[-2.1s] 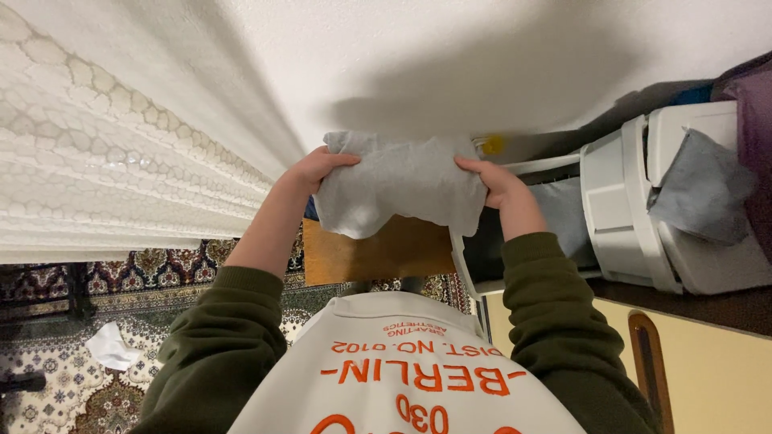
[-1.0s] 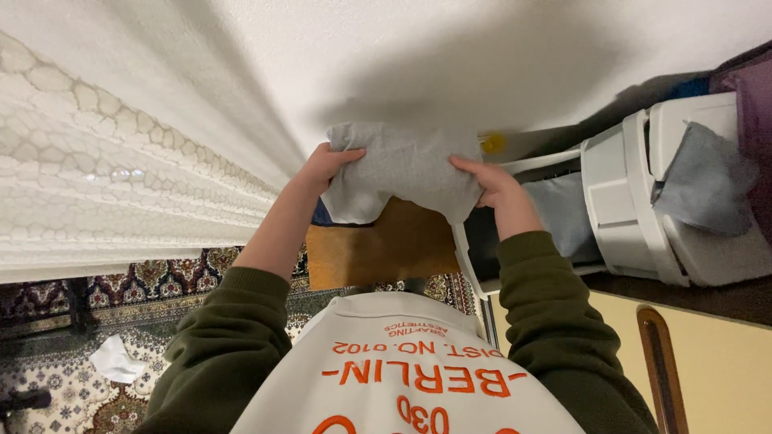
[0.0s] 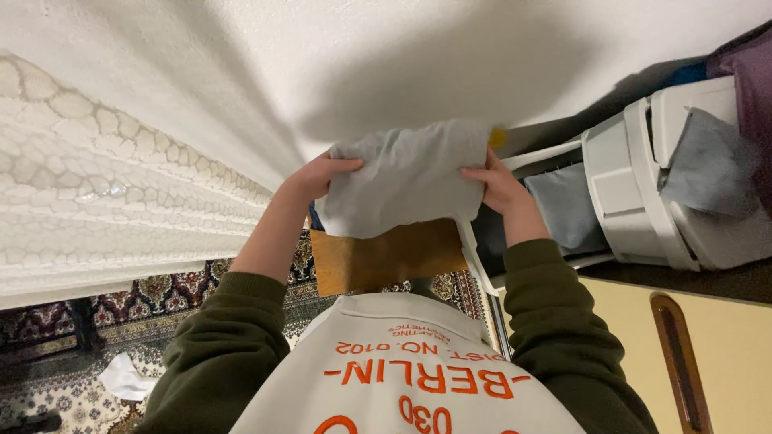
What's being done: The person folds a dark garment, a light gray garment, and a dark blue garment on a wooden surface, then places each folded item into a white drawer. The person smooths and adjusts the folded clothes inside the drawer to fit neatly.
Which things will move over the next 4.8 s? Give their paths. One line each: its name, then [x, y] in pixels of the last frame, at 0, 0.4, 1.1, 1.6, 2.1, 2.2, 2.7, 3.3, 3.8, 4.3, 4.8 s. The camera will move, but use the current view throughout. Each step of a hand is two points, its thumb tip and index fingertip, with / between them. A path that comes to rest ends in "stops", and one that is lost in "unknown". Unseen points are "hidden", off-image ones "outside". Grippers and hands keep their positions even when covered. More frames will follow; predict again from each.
light gray shorts: [405, 177] [386, 182] [377, 190] [381, 188] [384, 190] [385, 191] [383, 207] [392, 193] [373, 196] [364, 214] [372, 206]
left hand: [371, 158]/[360, 148] [364, 161]/[353, 146] [343, 171]/[341, 172] [328, 161]/[314, 164] [339, 221]/[346, 177] [336, 222]/[343, 183] [327, 197]/[327, 186] [327, 178]/[338, 172] [307, 177]/[318, 174] [301, 185]/[311, 178] [312, 180]/[320, 173]
right hand: [453, 167]/[468, 142] [444, 158]/[429, 171] [437, 156]/[433, 160] [429, 156]/[445, 161] [427, 208]/[430, 172] [429, 212]/[430, 175] [434, 203]/[435, 184] [452, 200]/[446, 179] [427, 213]/[431, 197] [428, 230]/[425, 212] [435, 232]/[437, 214]

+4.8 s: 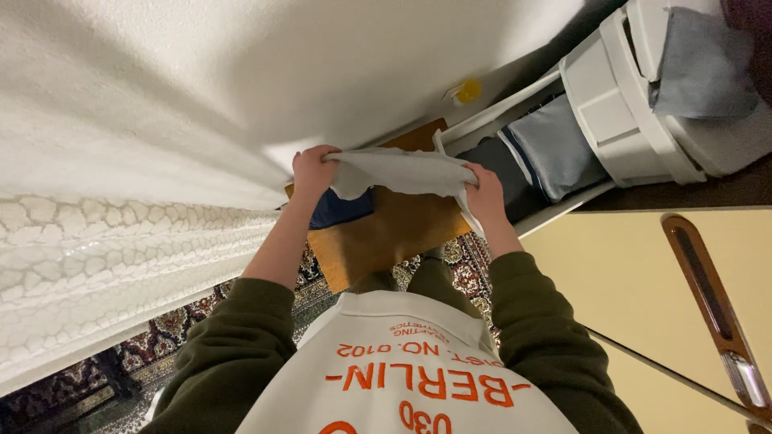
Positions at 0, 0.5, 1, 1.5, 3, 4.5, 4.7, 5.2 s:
light gray shorts: [398, 172] [411, 164] [458, 156] [444, 143] [402, 134] [411, 119] [409, 122] [403, 137]
left hand: [333, 160]/[339, 151] [341, 149]/[341, 138] [384, 170]/[406, 179] [405, 152]/[426, 155] [376, 146]/[365, 106] [421, 127]/[394, 80] [424, 127]/[394, 81] [418, 131]/[400, 96]
right hand: [466, 183]/[464, 165] [486, 159]/[480, 142] [512, 102]/[505, 106] [487, 111]/[480, 102] [423, 100]/[417, 86] [421, 110]/[410, 102] [420, 114]/[414, 92] [423, 120]/[425, 99]

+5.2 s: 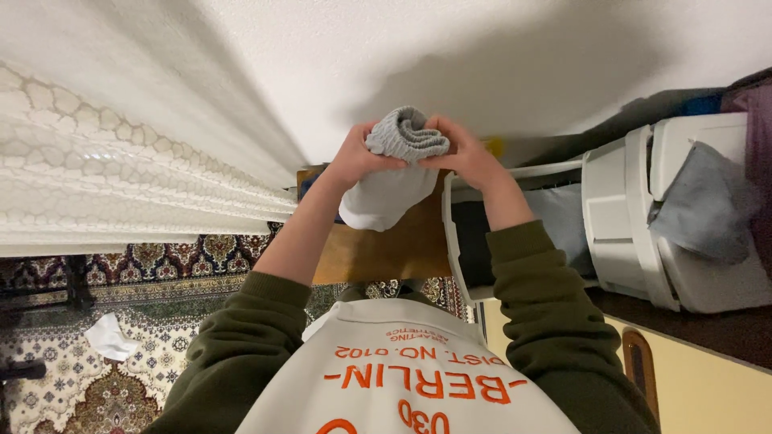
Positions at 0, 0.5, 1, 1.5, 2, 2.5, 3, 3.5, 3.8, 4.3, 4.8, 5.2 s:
light gray shorts: [396, 166] [402, 168] [403, 176] [387, 184] [379, 201] [379, 201] [387, 157] [392, 161] [392, 169] [398, 170] [385, 162] [387, 161]
left hand: [411, 166]/[407, 129] [398, 162]/[388, 125] [403, 159]/[394, 123] [402, 154]/[390, 127] [389, 125]/[389, 139] [366, 113]/[371, 139] [373, 134]/[341, 132] [389, 132]/[376, 137] [402, 141]/[371, 143] [389, 137]/[392, 144] [380, 136]/[367, 146] [350, 122]/[376, 145]
right hand: [419, 159]/[427, 140] [419, 124]/[419, 114] [430, 126]/[440, 134] [389, 198]/[404, 130] [381, 195]/[390, 163] [369, 185]/[383, 163] [379, 149]/[402, 142] [385, 122]/[401, 141] [392, 119]/[406, 142] [405, 119]/[411, 144] [392, 131]/[406, 134] [367, 170]/[400, 145]

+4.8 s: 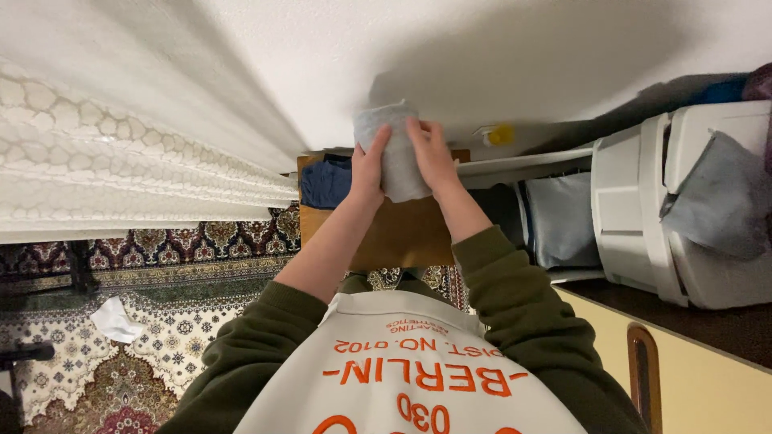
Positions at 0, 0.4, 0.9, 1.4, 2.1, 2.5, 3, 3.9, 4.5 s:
light gray shorts: [394, 151] [397, 150] [402, 161] [403, 160] [411, 162] [416, 171] [427, 180] [481, 184] [500, 172]
left hand: [391, 124]/[376, 133] [361, 108]/[386, 133] [369, 120]/[399, 133] [388, 120]/[399, 134] [400, 126]/[408, 145] [416, 138]/[409, 145] [431, 151]/[420, 161] [481, 192]/[449, 172] [503, 181]/[474, 163]
right hand: [403, 119]/[418, 122] [377, 159]/[411, 134] [389, 162]/[402, 149] [388, 139]/[421, 139] [418, 141]/[419, 143] [429, 149]/[430, 147] [449, 174]/[441, 160] [491, 194]/[490, 184] [513, 171]/[525, 173]

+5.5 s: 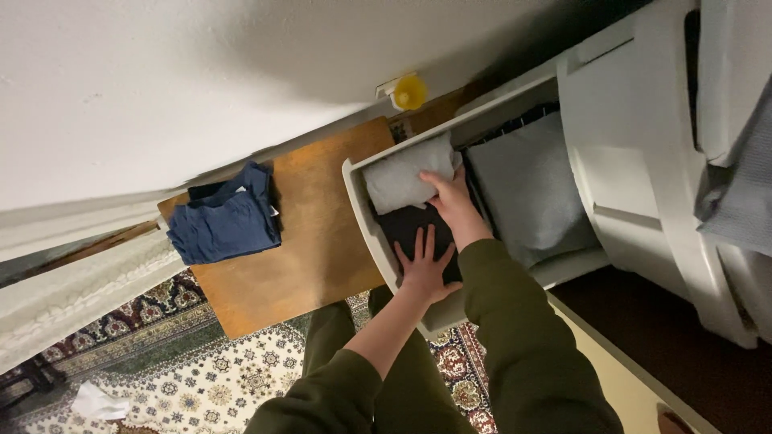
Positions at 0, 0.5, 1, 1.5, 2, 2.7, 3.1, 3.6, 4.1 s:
left hand: [462, 285]/[453, 246] [446, 292]/[447, 259] [425, 284]/[440, 249] [429, 299]/[434, 252] [396, 205]/[399, 175] [388, 185]/[406, 161] [383, 200]/[383, 177] [400, 217]/[398, 186] [402, 229]/[395, 186]
right hand: [414, 167]/[451, 158] [409, 164]/[441, 152] [418, 178]/[429, 168] [419, 185]/[427, 180] [414, 173]/[438, 154] [424, 196]/[417, 155] [418, 189]/[442, 149] [406, 205]/[402, 172] [401, 201]/[403, 165]

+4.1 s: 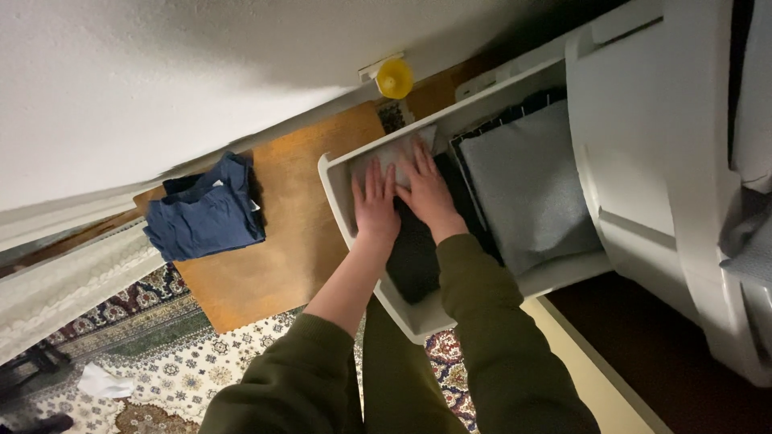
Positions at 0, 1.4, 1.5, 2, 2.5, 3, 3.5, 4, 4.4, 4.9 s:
left hand: [398, 214]/[390, 167] [432, 287]/[433, 259] [431, 289]/[432, 262] [428, 224]/[432, 217] [425, 185]/[442, 164] [415, 199]/[429, 177] [402, 234]/[399, 225] [376, 193]/[371, 192] [376, 191]/[375, 195] [376, 196]/[380, 201]
right hand: [397, 184]/[398, 144] [451, 272]/[465, 224] [448, 265]/[467, 225] [433, 250]/[466, 218] [397, 232]/[430, 203] [400, 233]/[433, 205] [425, 237]/[449, 221] [415, 178]/[417, 174] stops

